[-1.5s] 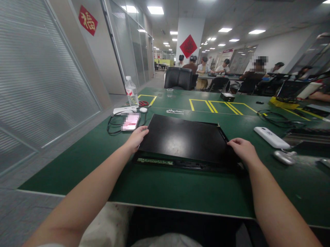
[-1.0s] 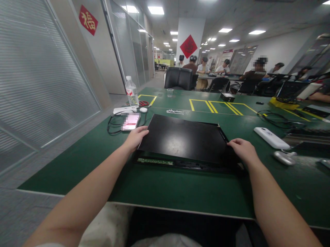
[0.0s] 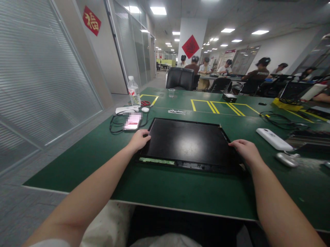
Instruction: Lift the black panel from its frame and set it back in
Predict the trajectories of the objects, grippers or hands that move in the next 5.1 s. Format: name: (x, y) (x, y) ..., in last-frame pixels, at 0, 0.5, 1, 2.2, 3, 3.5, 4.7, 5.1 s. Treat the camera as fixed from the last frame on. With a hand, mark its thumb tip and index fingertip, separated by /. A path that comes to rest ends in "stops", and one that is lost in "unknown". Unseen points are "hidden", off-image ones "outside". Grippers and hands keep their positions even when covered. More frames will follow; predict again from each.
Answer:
left hand: (151, 137)/(152, 137) (151, 137)/(152, 136) (155, 143)/(154, 136) (151, 156)/(152, 152) (149, 156)/(149, 153) (149, 156)/(149, 153) (148, 138)/(142, 141) (146, 138)/(142, 143)

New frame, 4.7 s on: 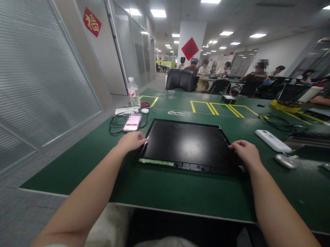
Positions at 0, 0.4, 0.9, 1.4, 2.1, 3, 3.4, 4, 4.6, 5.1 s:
left hand: (147, 139)/(141, 142) (146, 140)/(142, 144) (145, 139)/(143, 143) (145, 139)/(144, 142) (145, 139)/(143, 142) (144, 136)/(141, 138) (148, 131)/(143, 134) (149, 128)/(144, 131) (153, 136)/(149, 127) (153, 135)/(150, 130)

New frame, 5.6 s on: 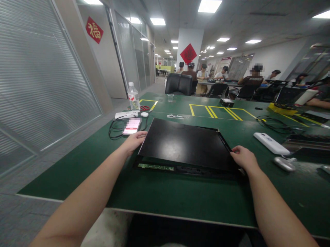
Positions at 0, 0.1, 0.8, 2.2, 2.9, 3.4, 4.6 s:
black flat display panel: (186, 143) (186, 143) (185, 141) (188, 133) (213, 134) hidden (255, 136)
left hand: (153, 139)/(149, 134) (152, 139)/(149, 134) (148, 132)/(148, 130) (143, 132)/(144, 125) (149, 134)/(146, 133) (148, 141)/(146, 138) (147, 143)/(147, 139)

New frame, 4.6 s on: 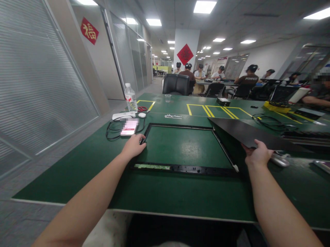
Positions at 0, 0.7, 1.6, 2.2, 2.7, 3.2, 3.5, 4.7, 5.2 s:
black flat display panel: (250, 134) (248, 134) (226, 128) (199, 132) (184, 133) (178, 134) (178, 134) (179, 138) (181, 140)
left hand: (145, 144)/(145, 139) (145, 144)/(145, 139) (145, 143)/(145, 140) (141, 132)/(146, 132) (135, 129)/(143, 124) (135, 129)/(140, 123) (136, 132)/(139, 125) (138, 134)/(138, 128) (143, 137)/(142, 132)
right hand: (252, 142)/(267, 141) (247, 144)/(263, 143) (246, 140)/(250, 133) (244, 141)/(242, 130) (232, 142)/(224, 135) (230, 142)/(227, 136) (230, 142)/(227, 137) (230, 140)/(228, 140) (231, 141)/(230, 141)

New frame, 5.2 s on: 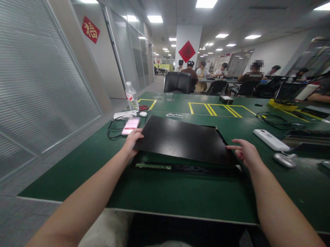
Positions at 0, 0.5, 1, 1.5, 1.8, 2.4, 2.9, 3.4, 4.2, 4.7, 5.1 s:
left hand: (144, 136)/(143, 131) (145, 137)/(144, 131) (146, 137)/(145, 132) (146, 138)/(145, 133) (146, 137)/(145, 133) (148, 134)/(148, 131) (149, 135)/(149, 130) (149, 135)/(149, 130) (150, 134)/(149, 131) (151, 140)/(148, 138) (152, 143)/(149, 140)

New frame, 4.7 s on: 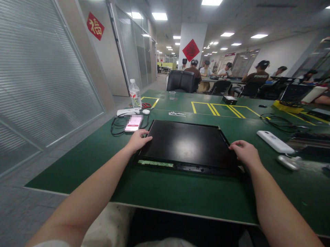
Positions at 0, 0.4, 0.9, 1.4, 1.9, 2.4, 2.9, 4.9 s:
left hand: (154, 138)/(151, 135) (154, 140)/(151, 137) (152, 140)/(151, 138) (151, 140)/(150, 137) (151, 140)/(151, 136) (147, 138)/(145, 137) (146, 138)/(144, 140) (151, 134)/(150, 133)

